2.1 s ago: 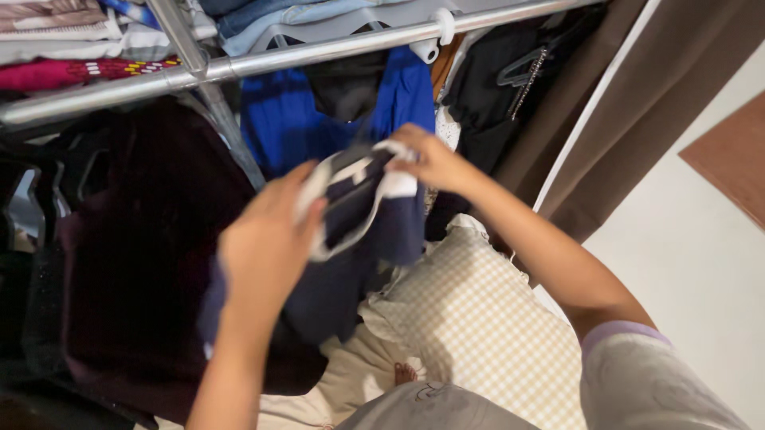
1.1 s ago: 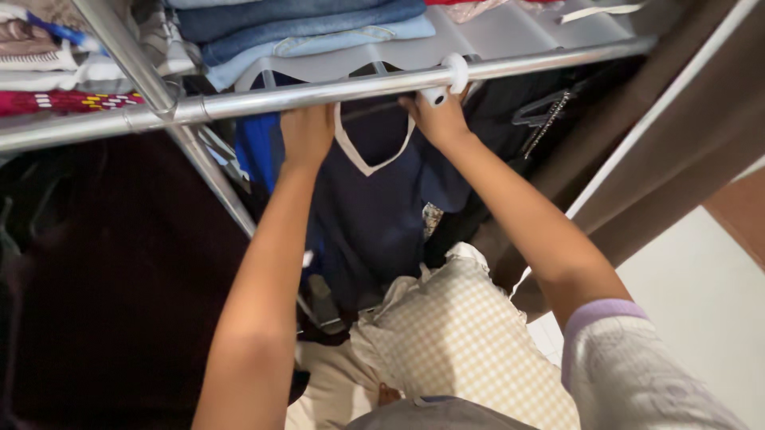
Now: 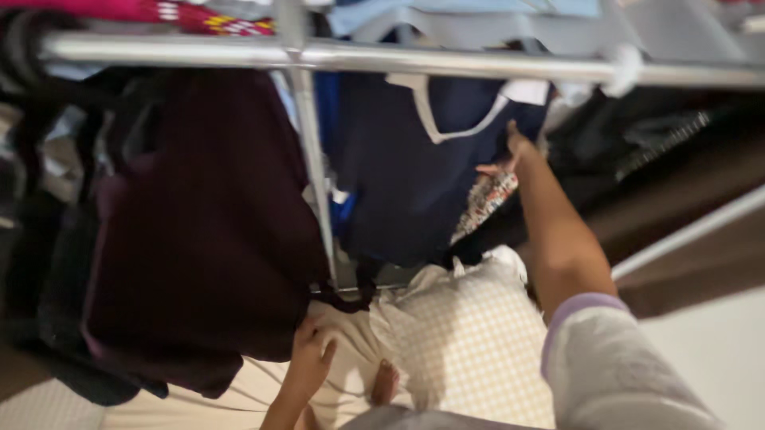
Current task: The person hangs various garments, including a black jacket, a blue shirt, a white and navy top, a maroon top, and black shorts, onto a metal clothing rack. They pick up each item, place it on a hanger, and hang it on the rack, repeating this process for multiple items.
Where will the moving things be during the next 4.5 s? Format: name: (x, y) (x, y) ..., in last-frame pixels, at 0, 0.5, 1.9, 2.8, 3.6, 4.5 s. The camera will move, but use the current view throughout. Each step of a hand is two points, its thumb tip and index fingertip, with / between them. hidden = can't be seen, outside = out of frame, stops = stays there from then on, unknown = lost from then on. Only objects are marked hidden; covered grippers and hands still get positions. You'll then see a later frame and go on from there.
maroon long-sleeved top: (209, 233) (209, 233) (416, 251) (408, 199) hidden hidden
black sparkly V-neck top: (69, 287) (69, 287) (69, 287) (69, 287) (66, 384) (310, 350)
left hand: (333, 343)/(334, 329) (181, 367)/(189, 347) (318, 267)/(333, 247) (353, 257)/(363, 241) (136, 286)/(106, 242) (330, 244)/(325, 222)
right hand: (512, 119)/(505, 144) (375, 250)/(375, 253) (564, 121)/(563, 100) (469, 113)/(485, 93) (150, 164)/(154, 131) (413, 229)/(410, 233)

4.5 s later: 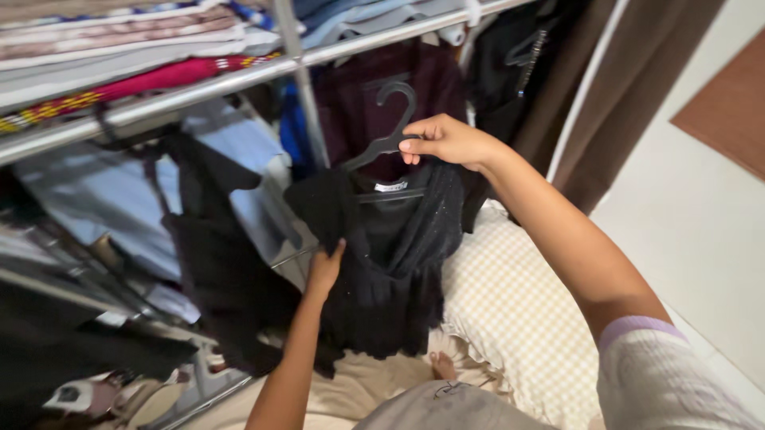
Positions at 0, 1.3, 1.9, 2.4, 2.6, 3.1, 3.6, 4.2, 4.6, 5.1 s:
black sparkly V-neck top: (382, 257) (387, 163) (366, 83) (366, 83) (366, 83) hidden hidden hidden hidden hidden
plain black scoop-neck top: (227, 263) (227, 263) (227, 263) (303, 227) (326, 242) (403, 192) (379, 150) (369, 182) (365, 180) (358, 184)
left hand: (346, 242)/(332, 235) (366, 205)/(359, 192) (215, 244)/(192, 228) (247, 247)/(148, 240) (287, 248)/(195, 257) (357, 193)/(344, 192) (354, 183)/(321, 180) (355, 214)/(344, 220) (319, 186)/(310, 189) (342, 236)/(333, 236)
right hand: (403, 146)/(402, 156) (399, 52)/(403, 50) (303, 185)/(282, 186) (248, 169)/(227, 151) (336, 154)/(325, 153) (432, 87)/(429, 84) (438, 52)/(444, 50) (406, 173)/(410, 177) (386, 131)/(392, 135) (394, 179)/(402, 186)

